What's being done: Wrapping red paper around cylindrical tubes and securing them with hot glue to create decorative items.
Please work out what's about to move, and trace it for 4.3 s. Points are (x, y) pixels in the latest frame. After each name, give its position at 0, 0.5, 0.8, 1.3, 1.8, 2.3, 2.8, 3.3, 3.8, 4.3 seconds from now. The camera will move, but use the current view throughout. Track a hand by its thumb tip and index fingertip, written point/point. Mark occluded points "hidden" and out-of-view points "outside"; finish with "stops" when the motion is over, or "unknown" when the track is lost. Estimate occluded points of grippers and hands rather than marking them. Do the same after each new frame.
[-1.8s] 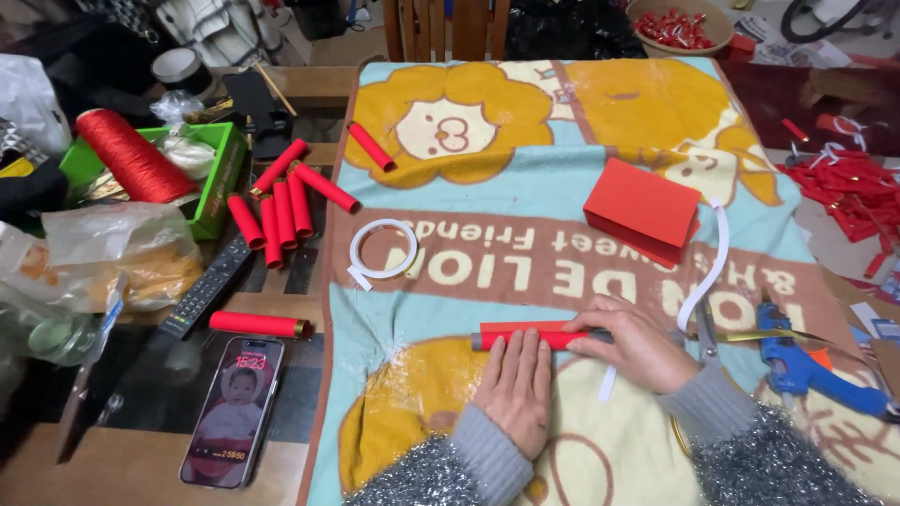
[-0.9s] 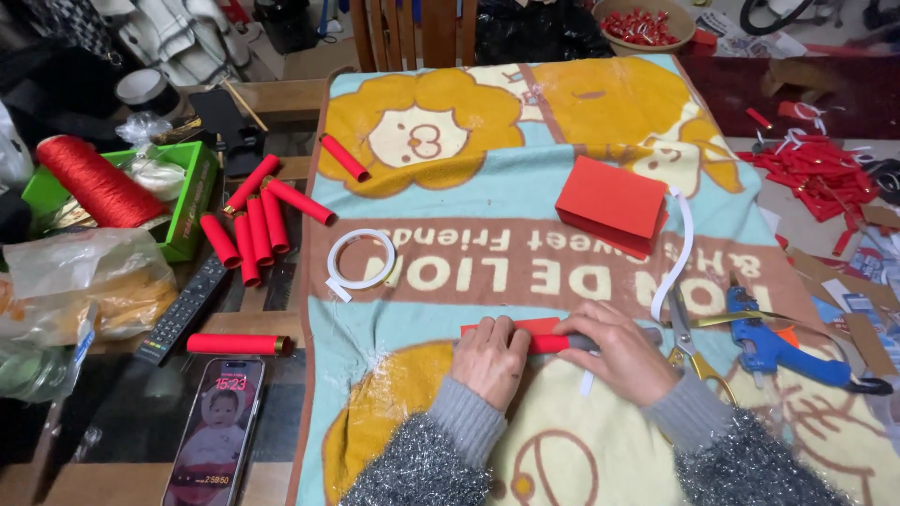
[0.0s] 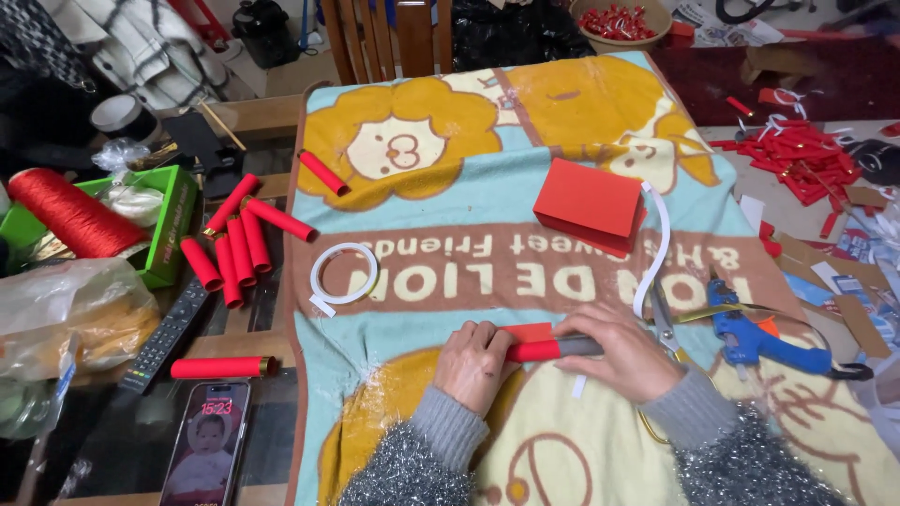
gray cylindrical rod: (554, 347) (554, 347) (551, 341) (539, 341) stops
red paper sheet: (509, 344) (505, 348) (506, 346) (497, 342) (493, 341) (495, 342) (497, 342) (493, 344) (489, 346) (496, 343)
blue hot glue gun: (750, 339) (750, 339) (750, 339) (750, 339) (760, 340) (893, 358) (620, 284) (521, 316) (513, 318) (577, 315)
left hand: (510, 352)/(505, 345) (479, 370)/(474, 347) (480, 362)/(473, 343) (519, 383)/(508, 337) (519, 387)/(505, 338) (521, 384)/(507, 338) (518, 391)/(510, 343) (514, 384)/(507, 343) (516, 384)/(506, 343) (521, 392)/(508, 344)
right hand: (558, 367)/(557, 339) (539, 368)/(536, 348) (537, 359)/(537, 343) (534, 349)/(528, 328) (781, 366)/(766, 334) outside (631, 314)/(613, 280) (527, 332)/(528, 315) (517, 333)/(535, 322) (585, 331)/(596, 322)

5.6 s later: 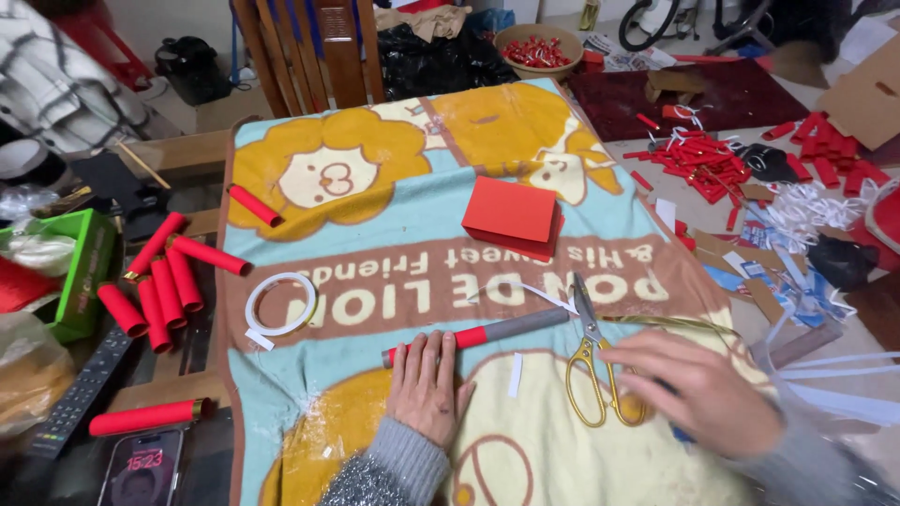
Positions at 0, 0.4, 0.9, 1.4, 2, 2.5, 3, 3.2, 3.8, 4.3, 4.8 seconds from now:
gray cylindrical rod: (478, 336) (478, 331) (478, 325) (398, 324) (457, 312) (482, 328) (484, 371) (480, 372) (439, 363) (596, 393) (500, 360)
red paper sheet: (439, 344) (436, 341) (436, 335) (354, 332) (454, 260) (498, 288) (493, 329) (479, 326) (432, 311) (637, 383) (518, 322)
gold foil strip with white backing: (650, 320) (650, 320) (650, 320) (650, 320) (650, 320) (650, 320) (650, 320) (650, 320) (609, 308) (610, 300) (654, 247)
left hand: (475, 383)/(448, 335) (478, 370)/(446, 326) (567, 454)/(566, 396) (572, 462)/(571, 465) (462, 304)/(469, 294) (486, 327)/(502, 308) (490, 309)/(507, 340) (468, 311)/(487, 304) (417, 294)/(443, 282) (662, 400)/(643, 385) (559, 337)/(555, 308)
right hand: (624, 384)/(600, 353) (461, 345)/(463, 333) (461, 340)/(458, 323) (381, 339)/(385, 325) (457, 293)/(448, 289) (511, 251)/(497, 241) (524, 243)/(493, 269) (471, 278)/(462, 252) (604, 301)/(601, 296) (618, 307)/(606, 299) (690, 281)/(684, 257)

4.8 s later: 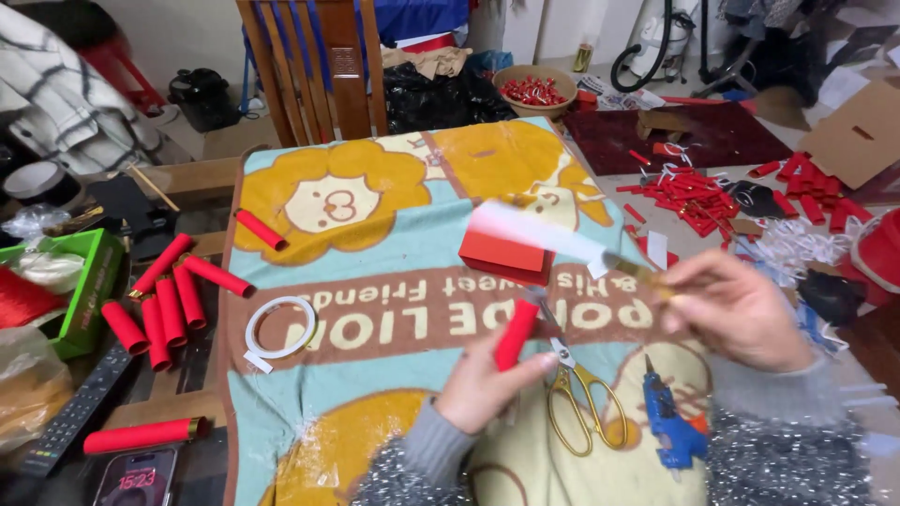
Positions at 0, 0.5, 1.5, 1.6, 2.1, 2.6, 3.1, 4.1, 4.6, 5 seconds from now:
gray cylindrical rod: (495, 379) (399, 358) (415, 358) (422, 360) (439, 366) (457, 358) (460, 366) (457, 389) (466, 409) (471, 408)
red paper sheet: (512, 343) (374, 314) (404, 324) (416, 325) (438, 316) (469, 322) (472, 332) (463, 362) (470, 379) (475, 374)
gold foil strip with white backing: (640, 274) (495, 324) (521, 320) (518, 326) (527, 326) (553, 328) (554, 337) (559, 337) (559, 319) (560, 318)
left hand: (551, 357)/(548, 331) (407, 298)/(402, 283) (435, 311)/(438, 294) (442, 320)/(443, 279) (471, 322)/(457, 275) (482, 319)/(479, 274) (509, 335)/(486, 288) (469, 318)/(491, 303) (454, 322)/(483, 325) (463, 314)/(492, 310)
right hand: (674, 306)/(667, 284) (502, 333)/(485, 313) (488, 309)/(487, 305) (484, 314)/(483, 313) (488, 310)/(483, 304) (511, 318)/(505, 310) (517, 327)/(517, 323) (533, 340)/(535, 332) (528, 320)/(530, 322) (519, 319)/(528, 322)

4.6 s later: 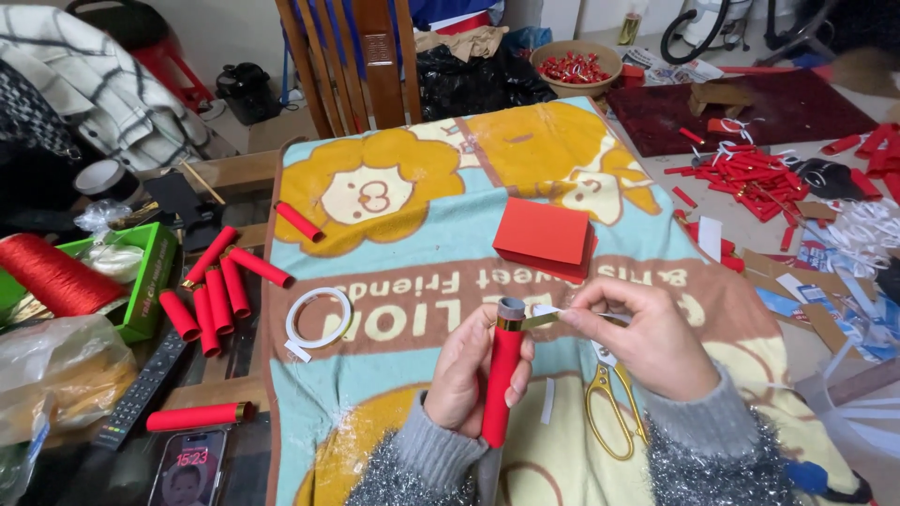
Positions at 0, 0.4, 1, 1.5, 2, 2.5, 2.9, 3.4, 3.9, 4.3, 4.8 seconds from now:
gray cylindrical rod: (496, 410) (502, 409) (497, 408) (499, 413) (512, 418) (516, 422) (518, 426) (524, 423) (528, 425) (528, 419) (514, 413)
red paper sheet: (501, 379) (506, 374) (496, 373) (498, 379) (508, 378) (510, 378) (512, 379) (517, 380) (521, 382) (520, 381) (503, 372)
gold-handled scissors: (603, 363) (603, 363) (603, 363) (603, 363) (603, 363) (603, 363) (611, 380) (641, 433) (549, 410) (534, 381) (574, 375)
gold foil strip with white backing: (598, 318) (599, 316) (603, 321) (615, 321) (601, 307) (615, 291) (597, 291) (637, 306) (641, 305) (619, 312) (642, 325)
left hand: (484, 321)/(515, 324) (495, 311)/(526, 307) (473, 306)/(508, 310) (480, 313)/(507, 308) (494, 314)/(511, 322) (498, 315)/(509, 326) (499, 318)/(508, 328) (500, 319)/(511, 329) (503, 321)/(515, 331) (503, 321)/(516, 331) (471, 317)/(495, 304)
right hand: (564, 320)/(566, 322) (554, 318)/(563, 321) (585, 327)/(591, 327) (576, 324)/(591, 330) (547, 305)/(554, 309) (585, 296)/(593, 284) (614, 411)/(619, 377) (667, 505)/(657, 428) (556, 470)/(554, 399) (542, 419)/(542, 371) (592, 405)/(602, 362)

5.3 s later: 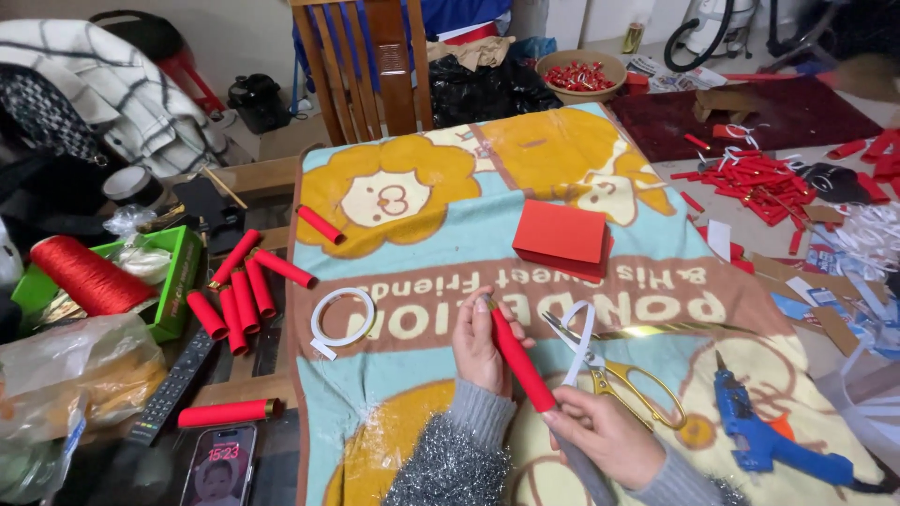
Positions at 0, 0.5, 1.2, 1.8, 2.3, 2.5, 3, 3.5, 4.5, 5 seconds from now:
gray cylindrical rod: (544, 402) (547, 407) (499, 392) (650, 361) (625, 361) (615, 360) (595, 328) (546, 415) (546, 402) (549, 418)
red paper sheet: (519, 357) (516, 352) (381, 299) (287, 264) stops
red paper sheet: hidden hidden (565, 226) (565, 226) (565, 225) (517, 208) (468, 322) (511, 419) (519, 377) (516, 401)
left hand: (482, 301)/(491, 290) (499, 299)/(501, 293) (350, 250)/(367, 247) (437, 244)/(437, 214) (548, 253)/(550, 242) (489, 239)/(510, 214) (439, 352)/(445, 337) (490, 440)/(496, 452) (508, 415)/(519, 404) (509, 412)/(526, 405)
right hand: (546, 416)/(550, 425) (547, 406)/(539, 413) (545, 443)/(545, 432) (656, 415)/(636, 399) unknown

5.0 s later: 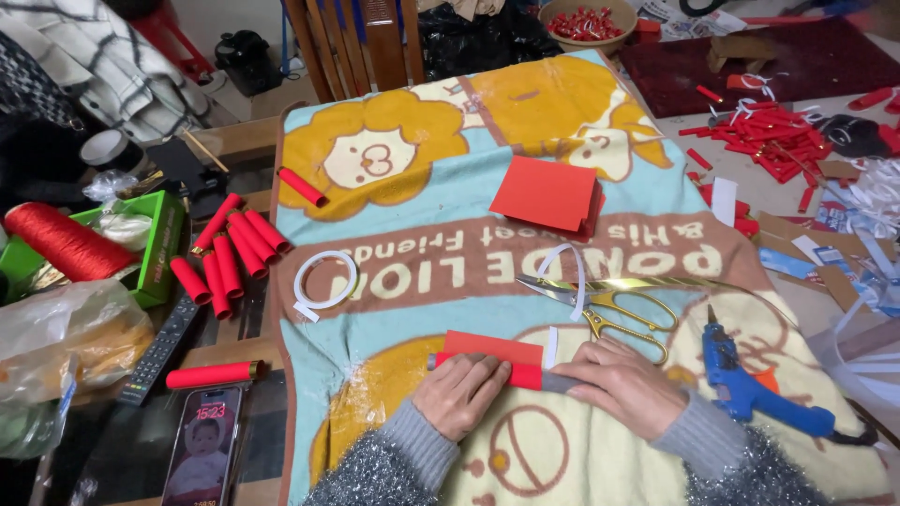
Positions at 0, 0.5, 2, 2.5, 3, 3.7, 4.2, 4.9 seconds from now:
gray cylindrical rod: (529, 377) (526, 379) (518, 370) (520, 367) (520, 361) stops
blue hot glue gun: (738, 379) (738, 379) (738, 379) (738, 379) (738, 379) (738, 379) (746, 382) (535, 318)
left hand: (487, 371)/(504, 364) (490, 380)/(503, 368) (458, 384)/(456, 362) (459, 376)/(459, 355) (513, 404)/(492, 357) stops
right hand: (571, 390)/(552, 370) (567, 392)/(555, 369) (521, 385)/(523, 368) (521, 377)/(518, 361) (538, 360)/(532, 343) (703, 273)/(703, 273) (791, 421)/(771, 378) (552, 339)/(542, 310)

